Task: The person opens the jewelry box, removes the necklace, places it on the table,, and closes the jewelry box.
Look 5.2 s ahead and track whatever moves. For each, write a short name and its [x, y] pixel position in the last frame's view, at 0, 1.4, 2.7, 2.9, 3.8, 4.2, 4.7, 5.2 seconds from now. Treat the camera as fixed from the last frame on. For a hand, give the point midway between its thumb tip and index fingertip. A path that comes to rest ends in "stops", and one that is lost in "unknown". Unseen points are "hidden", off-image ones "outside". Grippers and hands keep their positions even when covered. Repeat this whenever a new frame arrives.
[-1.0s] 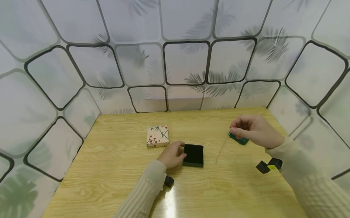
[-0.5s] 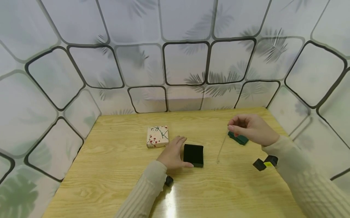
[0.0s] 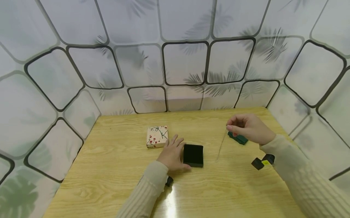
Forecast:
thin chain necklace: [222, 144] [213, 128] stops
right hand: [227, 128] [213, 119] [214, 117] [213, 117] [210, 112] [210, 121] [206, 141] [201, 146]

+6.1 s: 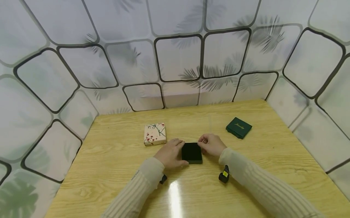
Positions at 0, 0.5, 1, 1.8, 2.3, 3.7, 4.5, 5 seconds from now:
green box lid with gold lettering: [239, 128] [239, 128] [239, 128] [239, 128] [237, 128] [225, 127] [196, 148] [189, 153]
right hand: [198, 143] [197, 144] [198, 143] [208, 138] [240, 124] [228, 128] [199, 146] [192, 150]

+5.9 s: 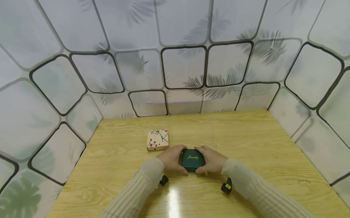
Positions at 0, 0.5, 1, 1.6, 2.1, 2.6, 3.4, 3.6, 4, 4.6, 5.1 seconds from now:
green box base with black lining: [192, 164] [193, 165] [193, 164] [194, 162] [201, 146] [203, 139] stops
green box lid with gold lettering: [192, 159] [193, 159] [193, 159] [195, 156] [200, 140] [202, 133] stops
cream floral box lid: [158, 139] [158, 139] [158, 139] [158, 139] [158, 139] [158, 139] [158, 139] [158, 139] [162, 138] [163, 138] [172, 144]
cream box base with black lining: [157, 148] [157, 148] [157, 148] [157, 148] [157, 148] [157, 148] [157, 148] [159, 148] [161, 148] [163, 147] [172, 154]
left hand: [188, 159] [188, 160] [188, 159] [188, 157] [194, 141] [196, 134] [191, 132] [178, 128] [164, 134] [160, 139] [169, 146]
right hand: [194, 158] [195, 160] [197, 158] [202, 158] [207, 141] [208, 134] [211, 129] [208, 129] [189, 137] [175, 144] [177, 146]

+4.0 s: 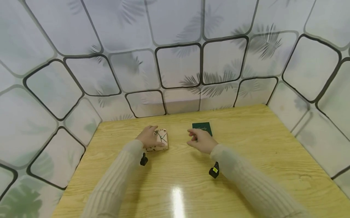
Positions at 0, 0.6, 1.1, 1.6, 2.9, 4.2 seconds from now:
cream floral box lid: [159, 139] [160, 139] [168, 145] [179, 154] [185, 163] [184, 158]
cream box base with black lining: [159, 148] [161, 148] [169, 154] [181, 164] [187, 174] [183, 170]
left hand: [162, 135] [158, 139] [168, 145] [180, 154] [188, 162] [182, 159]
right hand: [187, 136] [173, 144] [176, 145] [182, 154] [190, 162] [186, 159]

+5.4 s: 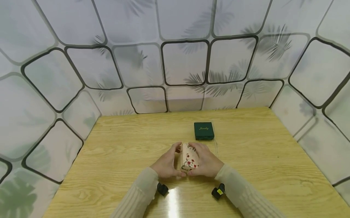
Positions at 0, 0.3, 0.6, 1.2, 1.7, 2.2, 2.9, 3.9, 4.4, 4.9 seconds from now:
cream floral box lid: [190, 157] [192, 153] [192, 152] [195, 150] [195, 151] [195, 151] [228, 145] [236, 152] [234, 152] [240, 153]
cream box base with black lining: [185, 168] [187, 164] [187, 164] [189, 163] [187, 163] [184, 161] stops
silver pendant necklace: hidden hidden hidden [186, 158] [185, 158] [180, 157] stops
left hand: [184, 158] [182, 159] [182, 159] [182, 162] [181, 161] [177, 160] stops
right hand: [187, 157] [189, 152] [189, 152] [192, 149] [192, 149] [192, 149] [225, 143] [233, 151] [227, 144] [200, 145]

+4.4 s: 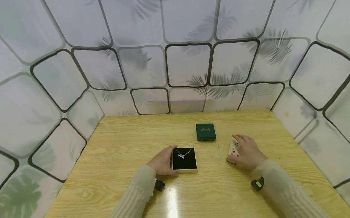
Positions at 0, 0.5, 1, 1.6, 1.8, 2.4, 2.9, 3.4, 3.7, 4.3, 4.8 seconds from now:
right hand: [229, 145] [202, 146] [184, 153] [182, 156] [182, 157] [183, 156] [186, 160] [186, 160] [187, 161] [187, 160] [182, 145]

